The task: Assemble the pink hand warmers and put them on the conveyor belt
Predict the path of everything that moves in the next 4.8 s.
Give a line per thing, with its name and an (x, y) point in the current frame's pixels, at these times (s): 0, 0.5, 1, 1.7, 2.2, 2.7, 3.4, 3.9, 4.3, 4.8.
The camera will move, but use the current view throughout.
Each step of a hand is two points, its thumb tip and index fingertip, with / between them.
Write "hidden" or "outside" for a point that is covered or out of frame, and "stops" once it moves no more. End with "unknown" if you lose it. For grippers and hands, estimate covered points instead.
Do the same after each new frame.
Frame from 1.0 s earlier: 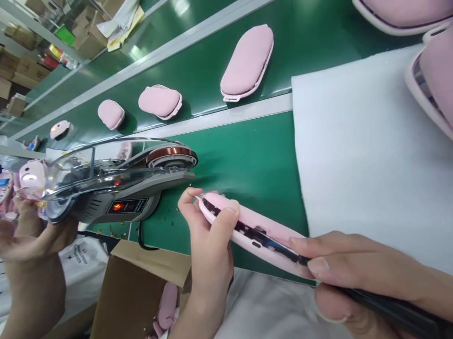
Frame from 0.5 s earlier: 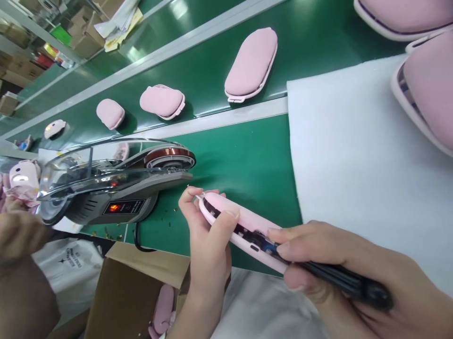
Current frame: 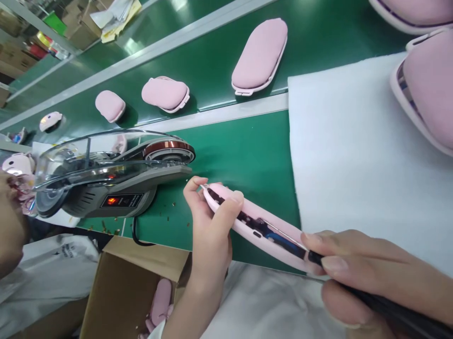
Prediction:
black-handled screwdriver: (344, 265) (369, 273) (345, 283) (375, 284) (322, 256) (381, 288) (348, 273) (388, 309) (379, 289) (375, 290)

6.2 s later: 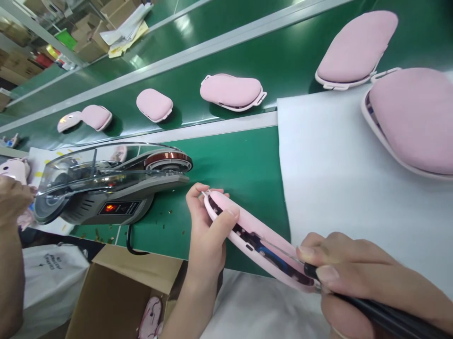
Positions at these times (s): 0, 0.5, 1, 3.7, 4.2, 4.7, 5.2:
pink hand warmer: (256, 239) (251, 231) (256, 236) (259, 246) (259, 248) (270, 241) (267, 235)
black-handled screwdriver: (305, 282) (296, 285) hidden (379, 248) (333, 197) stops
left hand: (232, 205)/(208, 191) (233, 204)/(209, 190) (236, 203)/(210, 189) (229, 209)/(206, 193) (220, 231)/(219, 209) (234, 221)/(246, 247) (230, 216)/(243, 245)

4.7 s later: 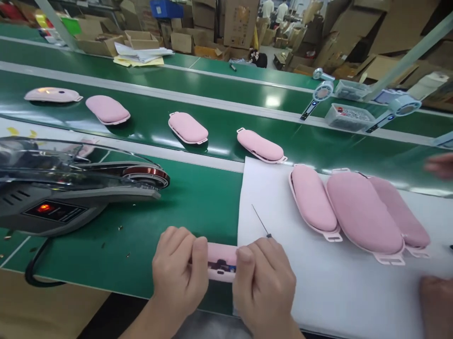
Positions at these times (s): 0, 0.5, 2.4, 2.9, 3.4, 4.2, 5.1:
pink hand warmer: (222, 261) (220, 255) (222, 253) (219, 252) (225, 236) (231, 267) (313, 120)
pink hand warmer: (188, 128) (188, 128) (188, 128) (188, 128) (188, 128) (188, 128) (223, 124)
left hand: (198, 241)/(201, 267) (195, 236)/(200, 264) (205, 269)/(212, 260) (205, 269)/(214, 262) (203, 263)/(215, 269) (196, 271)/(205, 261) unknown
right hand: (250, 248)/(239, 267) (252, 240)/(237, 254) (252, 265)/(236, 258) (231, 269)/(231, 261) (235, 257)/(230, 258) (245, 273)/(239, 261) (228, 134)/(233, 127)

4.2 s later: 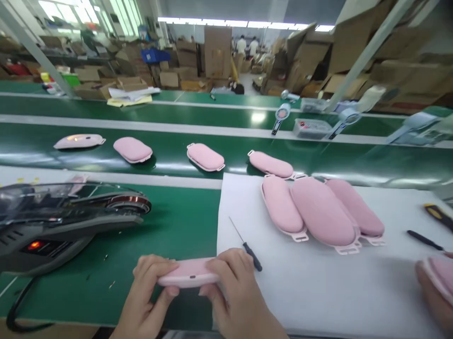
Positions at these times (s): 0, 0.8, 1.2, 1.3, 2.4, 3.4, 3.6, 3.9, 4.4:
pink hand warmer: (191, 272) (253, 146) stops
black-handled screwdriver: (247, 248) (247, 248) (247, 248) (247, 248) (247, 248) (247, 248) (247, 248) (254, 243) (244, 264)
pink hand warmer: (206, 156) (208, 158) (194, 171) (184, 228) (195, 276) (197, 279) (193, 275) (174, 268) (192, 279)
right hand: (212, 281)/(206, 270) (206, 157)/(210, 150) (182, 190)/(192, 162) (163, 264)/(170, 204) (220, 269)/(207, 284) (215, 257)/(209, 250) (257, 249)/(251, 236) (262, 252)/(258, 243) (234, 271)/(229, 256)

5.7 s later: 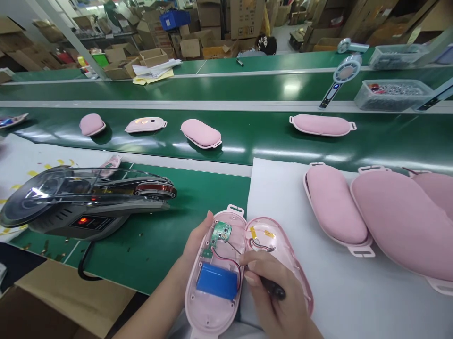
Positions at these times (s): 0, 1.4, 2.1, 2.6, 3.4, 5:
black-handled screwdriver: (262, 278) (271, 284) (272, 273) (338, 259) stops
pink hand warmer: (221, 269) (224, 269) (224, 273) (223, 278) (223, 287) (231, 278)
left hand: (217, 211)/(254, 233) (218, 215)/(251, 233) (221, 216)/(245, 231) (221, 217)/(245, 242) (223, 221)/(243, 238) (221, 219)/(249, 219)
right hand: (251, 277)/(247, 274) (294, 281)/(266, 254) (276, 283)/(266, 253) (253, 268)/(236, 272) (234, 245)/(235, 255) (246, 228)/(255, 230)

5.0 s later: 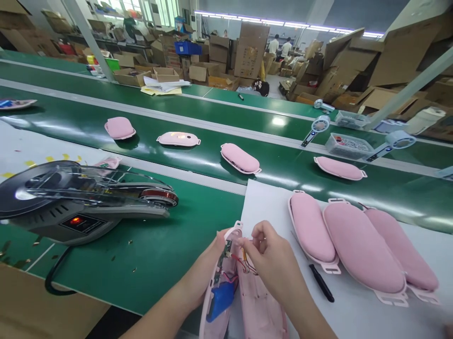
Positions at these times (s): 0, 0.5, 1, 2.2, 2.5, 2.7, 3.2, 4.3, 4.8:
pink hand warmer: (228, 287) (227, 296) (229, 301) (208, 255) (214, 279) (219, 283) (221, 293) (226, 295) hidden
left hand: (224, 229)/(245, 232) (226, 231)/(250, 243) (227, 236)/(246, 237) (210, 279)/(205, 249) (196, 267)/(202, 236) (198, 267)/(216, 244) (200, 277)/(216, 249) (246, 311)/(227, 245) unknown
right hand: (243, 240)/(250, 243) (232, 262)/(238, 279) (246, 271)/(250, 282) unknown

